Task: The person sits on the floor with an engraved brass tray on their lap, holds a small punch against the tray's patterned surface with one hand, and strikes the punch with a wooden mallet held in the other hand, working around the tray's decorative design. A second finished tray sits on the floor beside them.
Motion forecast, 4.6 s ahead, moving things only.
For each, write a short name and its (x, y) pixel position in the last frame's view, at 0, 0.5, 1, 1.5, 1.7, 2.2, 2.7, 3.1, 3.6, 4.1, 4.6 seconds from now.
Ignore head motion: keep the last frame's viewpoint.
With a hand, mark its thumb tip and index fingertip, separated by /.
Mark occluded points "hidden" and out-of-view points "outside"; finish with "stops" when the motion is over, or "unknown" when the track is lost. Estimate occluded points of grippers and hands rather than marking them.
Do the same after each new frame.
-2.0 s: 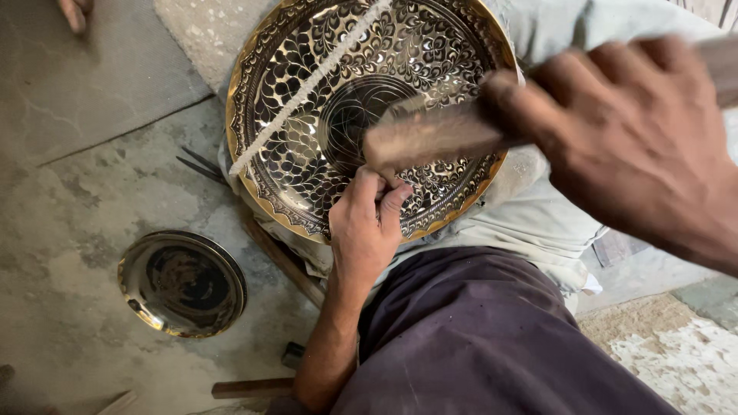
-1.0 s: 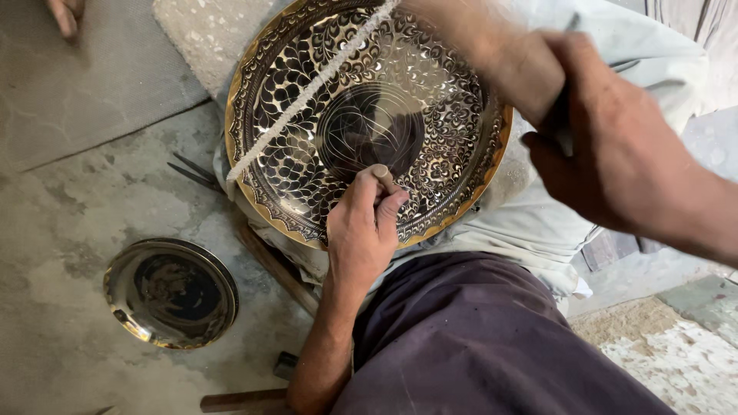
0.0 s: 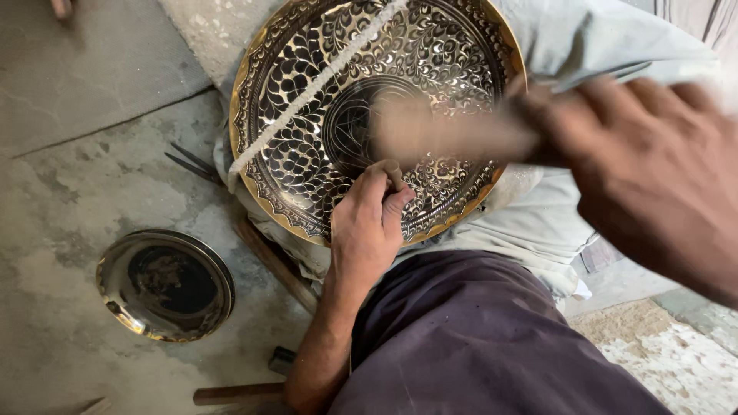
wooden mallet: (519, 127) (529, 126) (528, 123) (522, 146) (514, 140) (526, 103) (559, 65) (543, 73) (520, 80) (510, 113) (524, 96)
left hand: (411, 187)/(397, 168) (410, 185)/(398, 166) (409, 186)/(399, 165) (409, 185)/(396, 167) (410, 185)/(395, 171) (406, 181)/(390, 170) (405, 179)/(389, 165) (403, 178)/(391, 161) (401, 176)/(392, 163) (405, 180)/(393, 171) (407, 180)/(395, 167)
right hand: (578, 152)/(536, 86) (574, 138)/(542, 70) (578, 152)/(546, 88) (575, 150)/(531, 100) (565, 149)/(524, 99) (569, 109)/(522, 62) (514, 112)/(500, 37) (511, 100)/(498, 48) (545, 108)/(515, 79) (540, 124)/(493, 81) (557, 124)/(530, 77)

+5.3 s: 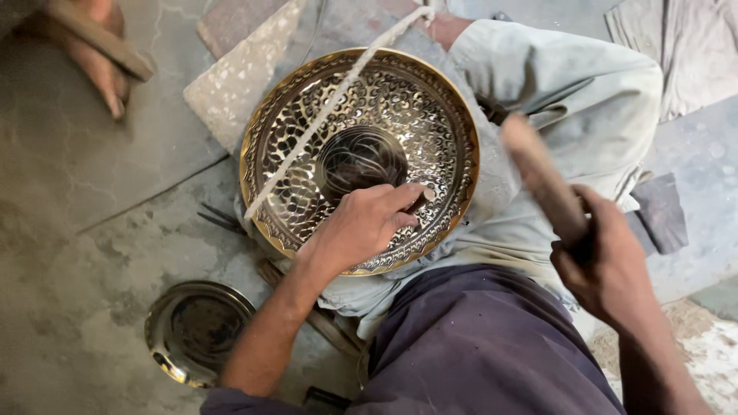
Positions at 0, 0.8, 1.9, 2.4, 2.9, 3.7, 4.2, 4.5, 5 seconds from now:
wooden mallet: (556, 198) (555, 222) (536, 230) (559, 224) (533, 237) (535, 221) (524, 241) (528, 237) (544, 206)
small metal punch: (423, 197) (433, 202) (436, 207) (436, 208) (438, 208) (442, 203) (444, 210) (447, 209) (436, 196)
left hand: (413, 219)/(425, 187) (413, 221)/(431, 197) (416, 224)/(432, 203) (415, 222)/(432, 201) (414, 223)/(432, 204) (422, 218)/(440, 194) (418, 220)/(434, 208) (423, 220)/(440, 202) (421, 215)/(432, 190)
right hand: (558, 247)/(580, 187) (536, 269)/(557, 212) (551, 272)/(552, 227) (532, 270)/(559, 229) (549, 274)/(556, 226) (550, 251)/(556, 209) (545, 276)/(541, 230) (547, 269)/(545, 221) (562, 227)/(554, 181)

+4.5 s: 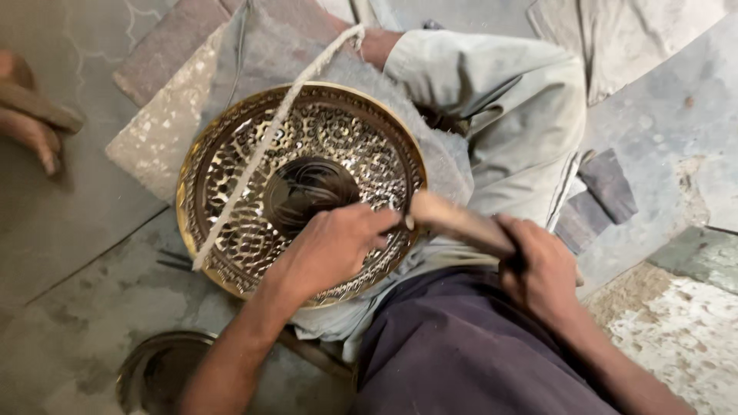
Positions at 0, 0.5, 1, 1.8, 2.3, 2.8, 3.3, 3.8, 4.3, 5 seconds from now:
wooden mallet: (487, 235) (495, 205) (509, 187) (504, 196) (489, 219) (477, 227) (495, 234) (511, 180) (505, 166) (502, 173)
small metal punch: (404, 224) (390, 214) (393, 216) (396, 217) (395, 219) (395, 220) (401, 220) (396, 210) stops
right hand: (509, 263)/(499, 218) (515, 222)/(499, 181) (496, 229)/(494, 184) (504, 230)/(493, 185) (504, 225)/(481, 195) (502, 254)/(487, 209) (514, 261)/(498, 215) (537, 193)/(516, 155) (506, 206)/(499, 161) (508, 204)/(498, 170)

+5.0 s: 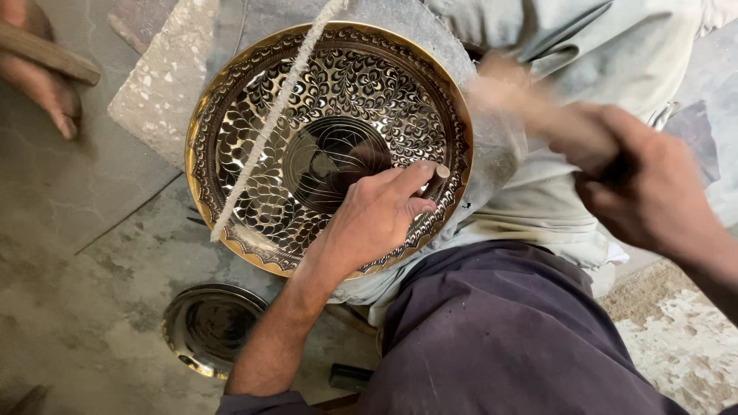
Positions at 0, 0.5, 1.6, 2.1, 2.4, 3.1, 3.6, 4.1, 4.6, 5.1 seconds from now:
wooden mallet: (571, 134) (594, 105) (577, 161) (580, 166) (552, 138) (521, 111) (525, 127) (526, 120) (539, 142) (580, 117)
small metal punch: (438, 176) (438, 179) (437, 186) (400, 170) (383, 178) (388, 187) (397, 187) (410, 178) (416, 178) (422, 177)
left hand: (426, 199)/(433, 171) (418, 199)/(434, 171) (421, 203)/(435, 174) (413, 188)/(404, 163) (404, 193)/(388, 176) (405, 196)/(387, 180) (411, 197)/(396, 176) (415, 203)/(409, 178) (415, 205)/(415, 171) (415, 207)/(414, 181)
right hand: (572, 174)/(565, 131) (562, 184)/(575, 135) (582, 200)/(588, 140) (590, 197)/(596, 146) (568, 166)/(570, 110) (525, 96)/(503, 77) (547, 113)/(524, 101) (551, 158)/(543, 107) (560, 186)/(558, 147) (548, 188)/(589, 146)

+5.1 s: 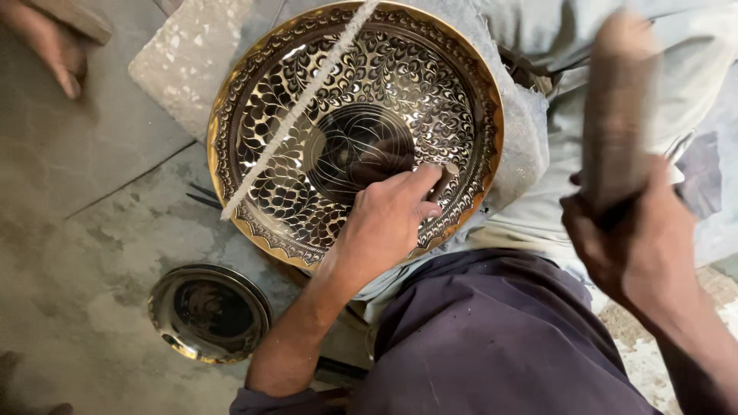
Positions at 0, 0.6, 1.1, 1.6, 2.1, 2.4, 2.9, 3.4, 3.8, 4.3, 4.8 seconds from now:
wooden mallet: (617, 133) (555, 206) (607, 163) (667, 109) (599, 150) (651, 123) (644, 131) (642, 129) (628, 155) (574, 192) (618, 148)
small metal punch: (446, 176) (448, 190) (449, 177) (461, 180) (458, 180) (460, 180) (461, 182) (464, 185) (464, 189) (456, 187) (419, 181)
left hand: (434, 206)/(438, 179) (434, 214)/(456, 184) (442, 202)/(453, 165) (442, 204)/(460, 172) (444, 202)/(456, 175) (444, 202)/(458, 169) (439, 203)/(462, 171) (430, 205)/(459, 176) (433, 206)/(459, 177) (440, 208)/(454, 182) (433, 197)/(423, 170)
right hand: (574, 201)/(622, 164) (580, 232)/(574, 183) (603, 189)/(626, 148) (597, 192)/(618, 133) (600, 179)/(612, 129) (602, 186)/(622, 144) (598, 189)/(617, 142) (599, 187)/(632, 140) (621, 212)/(608, 165) (614, 219)/(599, 175) (621, 178)/(639, 134)

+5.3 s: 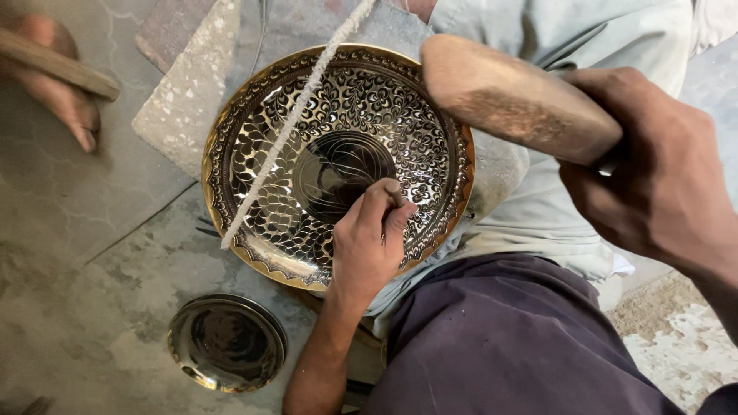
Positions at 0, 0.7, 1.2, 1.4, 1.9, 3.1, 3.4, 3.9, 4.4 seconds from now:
wooden mallet: (559, 119) (536, 140) (530, 138) (537, 141) (548, 147) (538, 131) (507, 142) (481, 124) (473, 121)
small metal punch: (395, 193) (397, 198) (398, 197) (397, 197) (398, 200) (369, 201) stops
left hand: (412, 203)/(398, 186) (412, 202)/(398, 190) (410, 202)/(396, 192) (411, 202)/(396, 188) (413, 206)/(396, 184) (392, 203)/(376, 194) stops
right hand: (561, 153)/(566, 87) (558, 142)/(534, 113) (558, 156)/(531, 104) (562, 150)/(536, 120) (566, 142)/(535, 119) (580, 148)/(539, 76) (546, 150)/(478, 105) (528, 152)/(488, 72) (516, 147)/(482, 73)

